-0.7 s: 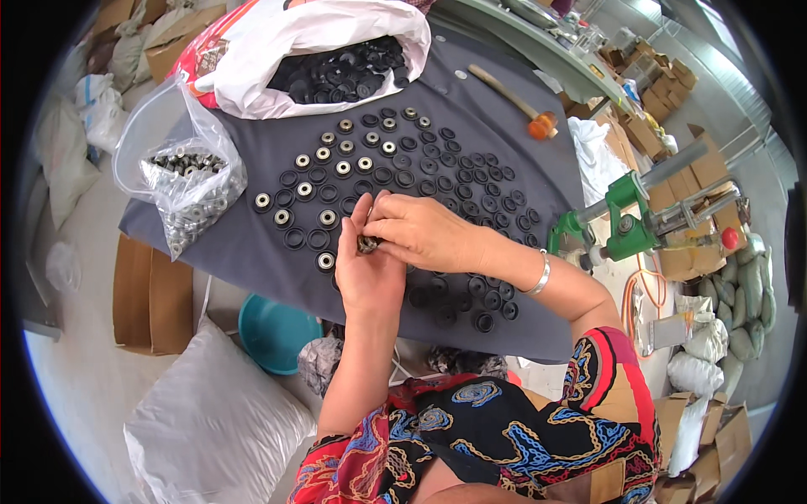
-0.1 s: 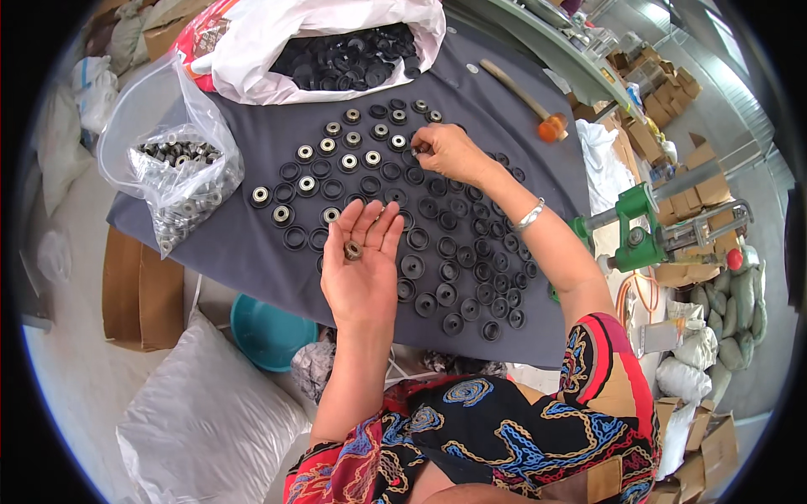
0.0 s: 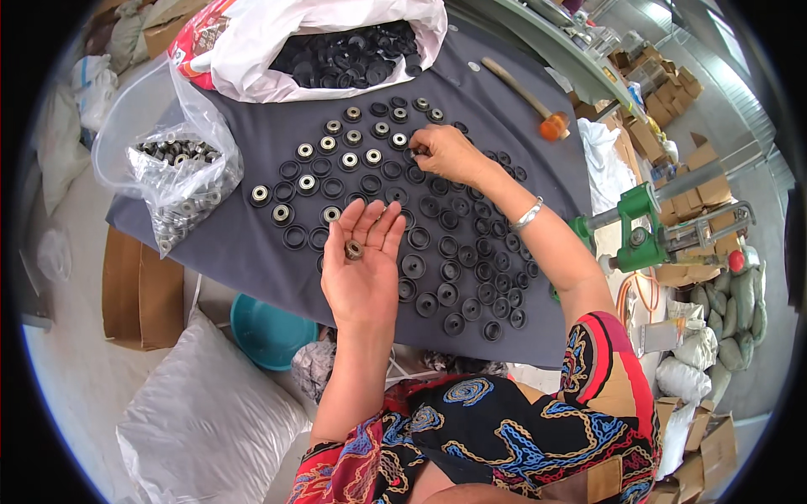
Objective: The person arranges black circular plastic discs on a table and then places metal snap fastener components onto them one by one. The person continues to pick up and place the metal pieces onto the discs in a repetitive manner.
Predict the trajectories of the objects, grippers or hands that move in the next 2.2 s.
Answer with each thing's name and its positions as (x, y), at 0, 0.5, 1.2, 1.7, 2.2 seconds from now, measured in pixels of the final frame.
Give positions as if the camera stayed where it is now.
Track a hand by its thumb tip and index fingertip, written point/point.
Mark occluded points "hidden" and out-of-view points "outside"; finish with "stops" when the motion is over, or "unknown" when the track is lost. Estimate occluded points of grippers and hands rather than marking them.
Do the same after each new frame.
metal snap fastener piece: (354, 251) (361, 245) (452, 135) (449, 141) (442, 143)
left hand: (330, 226)/(360, 205) (332, 222)/(368, 194) (338, 222)/(376, 196) (359, 222)/(396, 206) (271, 223)/(302, 196)
right hand: (419, 157)/(414, 147) (404, 201)/(395, 183) (454, 145)/(453, 135) (450, 148)/(451, 143) (459, 143)/(458, 135)

